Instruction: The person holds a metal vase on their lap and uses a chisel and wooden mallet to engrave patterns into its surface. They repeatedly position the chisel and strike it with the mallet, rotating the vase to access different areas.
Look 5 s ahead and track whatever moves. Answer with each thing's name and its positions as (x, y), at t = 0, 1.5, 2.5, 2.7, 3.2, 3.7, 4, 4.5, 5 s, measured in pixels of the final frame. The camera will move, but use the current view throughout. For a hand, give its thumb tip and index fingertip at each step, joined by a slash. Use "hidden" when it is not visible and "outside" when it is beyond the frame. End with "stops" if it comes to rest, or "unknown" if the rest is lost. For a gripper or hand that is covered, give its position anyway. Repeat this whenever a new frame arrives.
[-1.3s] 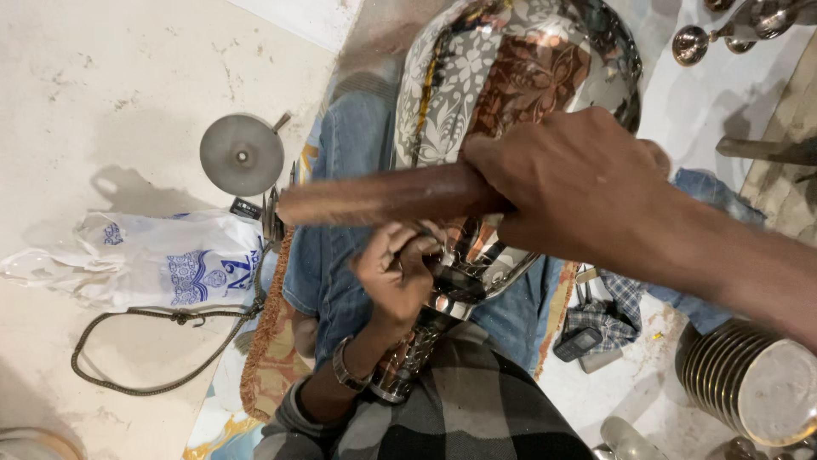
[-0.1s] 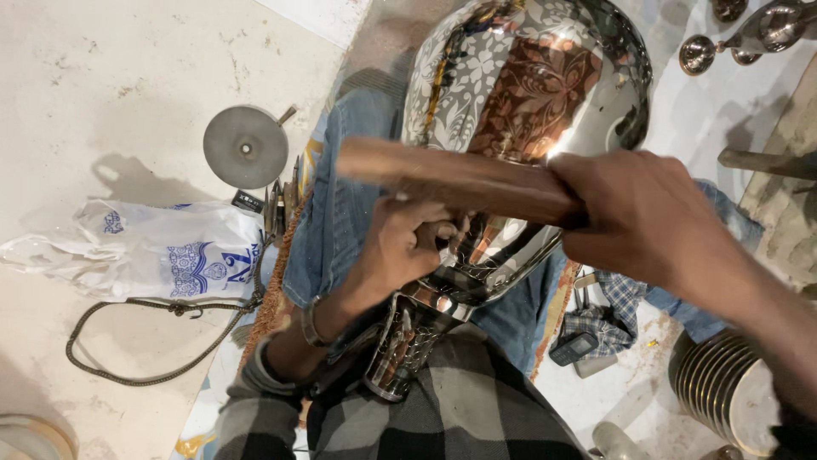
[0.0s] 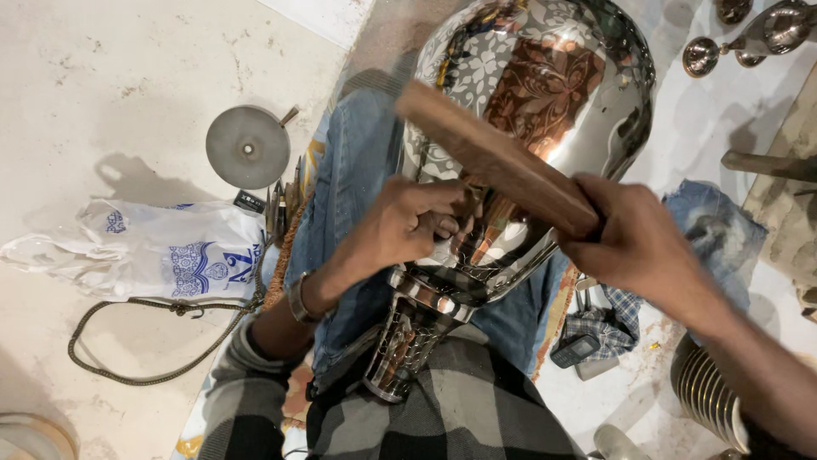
wooden mallet stick: (504, 166) (427, 160) (404, 136) (416, 140) (574, 122) (445, 131) (399, 141) (408, 162) (458, 94)
small metal chisel: (470, 204) (431, 214) (427, 212) (443, 207) (455, 212) (432, 203) (420, 207) (420, 212) (445, 205)
left hand: (432, 215)/(459, 201) (427, 236)/(439, 201) (421, 228)/(423, 194) (424, 231)/(442, 204) (418, 209)/(458, 205) (417, 228)/(439, 196) (418, 228)/(427, 195) (416, 219)/(417, 193) (404, 223)/(444, 204)
right hand: (564, 247)/(559, 217) (508, 185)/(509, 170) (488, 166)/(496, 139) (521, 182)/(525, 160) (570, 231)/(579, 217) (525, 187)/(518, 164) (490, 166)/(497, 141) (492, 175)/(491, 143) (533, 187)/(525, 151)

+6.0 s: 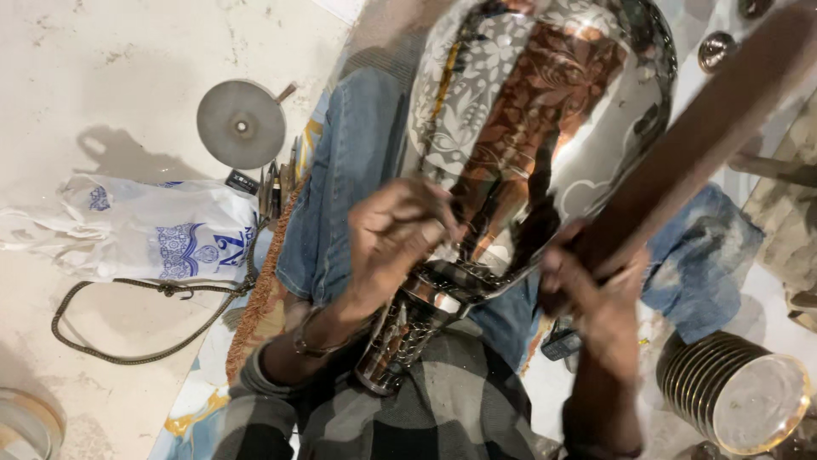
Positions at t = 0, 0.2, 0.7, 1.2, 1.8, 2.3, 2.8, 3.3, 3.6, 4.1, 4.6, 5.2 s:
wooden mallet stick: (677, 166) (605, 264) (546, 261) (540, 271) (602, 298) (547, 241) (542, 267) (586, 336) (551, 257) (531, 169) (523, 230) (556, 289)
small metal chisel: (449, 230) (489, 359) (475, 340) (488, 230) (505, 258) (485, 239) (500, 261) (496, 269) (492, 249) (456, 226) (458, 239) (504, 268)
left hand: (439, 218)/(448, 197) (481, 360)/(533, 374) (439, 359)/(483, 364) (447, 219)/(494, 217) (465, 234)/(509, 247) (449, 239)/(495, 225) (466, 230)/(515, 247) (459, 227)/(501, 258) (450, 235)/(494, 240) (430, 243)/(456, 214) (443, 237)/(472, 232) (477, 231)/(520, 262)
right hand: (545, 249)/(558, 236) (506, 343)/(519, 310) (469, 315)/(480, 308) (479, 316)/(495, 309) (513, 320)/(523, 316) (565, 312)/(574, 300) (493, 321)/(508, 305) (514, 327)/(526, 331) (541, 322)/(546, 313) (584, 271)/(586, 256) (579, 297)/(582, 279) (500, 328)/(513, 323)

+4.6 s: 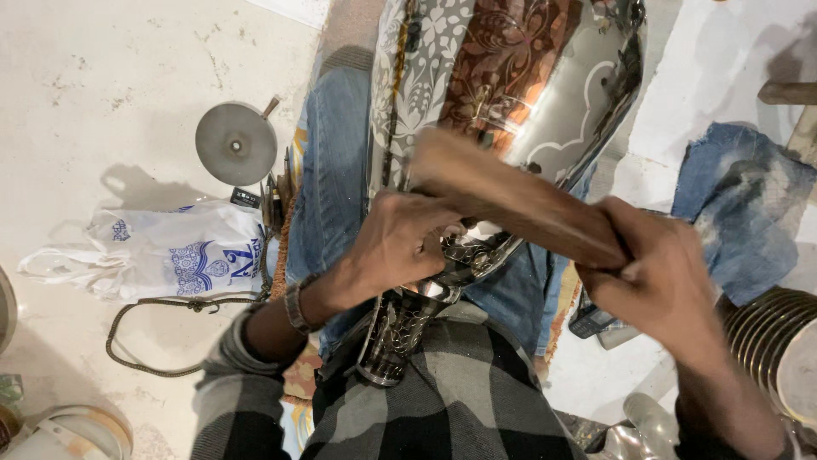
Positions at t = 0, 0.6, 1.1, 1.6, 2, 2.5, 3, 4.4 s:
wooden mallet stick: (523, 204) (574, 262) (596, 308) (646, 257) (567, 149) (480, 128) (612, 254) (691, 198)
small metal chisel: (457, 224) (506, 246) (504, 257) (496, 239) (456, 217) (448, 212) (495, 236) (488, 221)
left hand: (442, 224)/(469, 215) (474, 213)/(522, 238) (472, 218)/(518, 249) (445, 221)/(502, 228) (427, 226)/(457, 195) (423, 216)/(447, 195) (439, 220)/(494, 223) (441, 222)/(496, 212)
right hand: (591, 267)/(592, 247) (520, 309)/(533, 302) (537, 300)/(552, 300) (564, 295)/(575, 283) (614, 256)/(613, 236) (575, 212)/(572, 187) (565, 285)/(583, 277) (602, 295)/(602, 283)

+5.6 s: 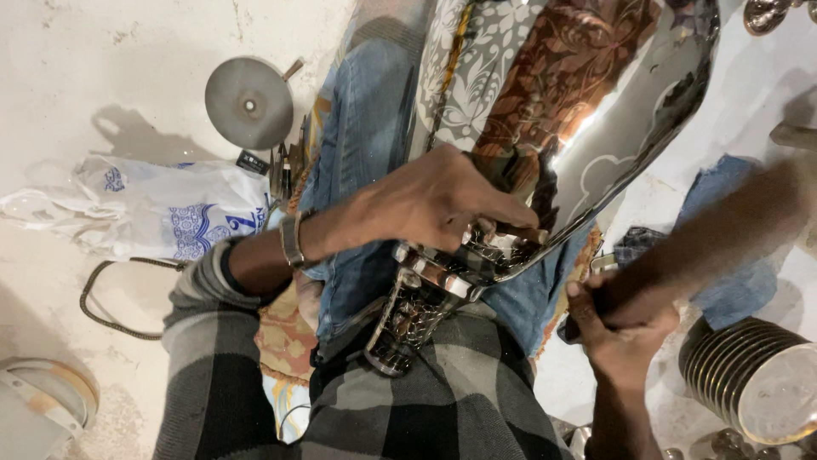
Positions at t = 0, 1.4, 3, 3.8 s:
engraved metal vase: (539, 115) (539, 115) (499, 132) (507, 119)
wooden mallet stick: (696, 249) (613, 291) (613, 179) (557, 239)
small metal chisel: (517, 231) (469, 154) hidden (363, 97)
left hand: (482, 213)/(531, 211) (486, 135)/(489, 144) unknown
right hand: (570, 291)/(590, 298) (564, 322)/(581, 315) (522, 218)/(541, 217) (500, 275)/(512, 271)

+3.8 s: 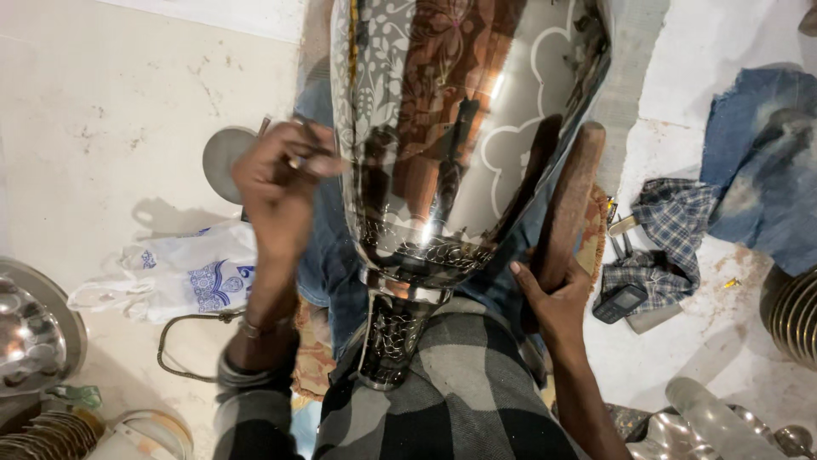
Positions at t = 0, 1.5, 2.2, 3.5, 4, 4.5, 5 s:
wooden mallet stick: (568, 215) (613, 158) (615, 157) (612, 174) (590, 182) (591, 173) (641, 214)
small metal chisel: (310, 138) hidden hidden hidden hidden hidden (440, 174)
left hand: (329, 151)/(326, 146) outside outside unknown
right hand: (515, 265)/(530, 257) (508, 215)/(534, 216) (530, 189)/(552, 188) (535, 198)/(530, 206) (551, 186)/(533, 206) (547, 199)/(536, 206) (556, 259)/(570, 241)

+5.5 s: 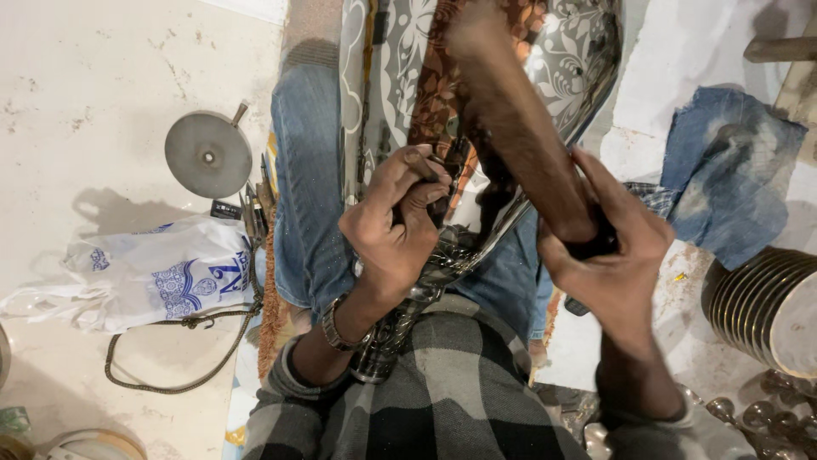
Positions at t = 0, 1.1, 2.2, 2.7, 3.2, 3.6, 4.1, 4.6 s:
wooden mallet stick: (530, 134) (568, 133) (567, 300) (674, 129) (499, 128) (506, 81) (520, 82) (479, 142)
small metal chisel: (428, 172) (461, 178) (504, 226) (471, 174) (430, 168) (432, 172) (449, 172) (438, 195)
left hand: (421, 171)/(418, 141) (427, 170)/(459, 150) (485, 197)/(532, 218) (440, 180)/(475, 161) (409, 178)/(431, 146) (422, 174)/(432, 150) (421, 180)/(436, 157) (425, 186)/(442, 155)
right hand: (555, 233)/(580, 163) (647, 232)/(653, 132) (542, 327)/(589, 296) (632, 253)/(659, 169) (610, 177)/(553, 99) (593, 176)/(581, 78) (594, 175)/(574, 93) (580, 182)/(553, 100)

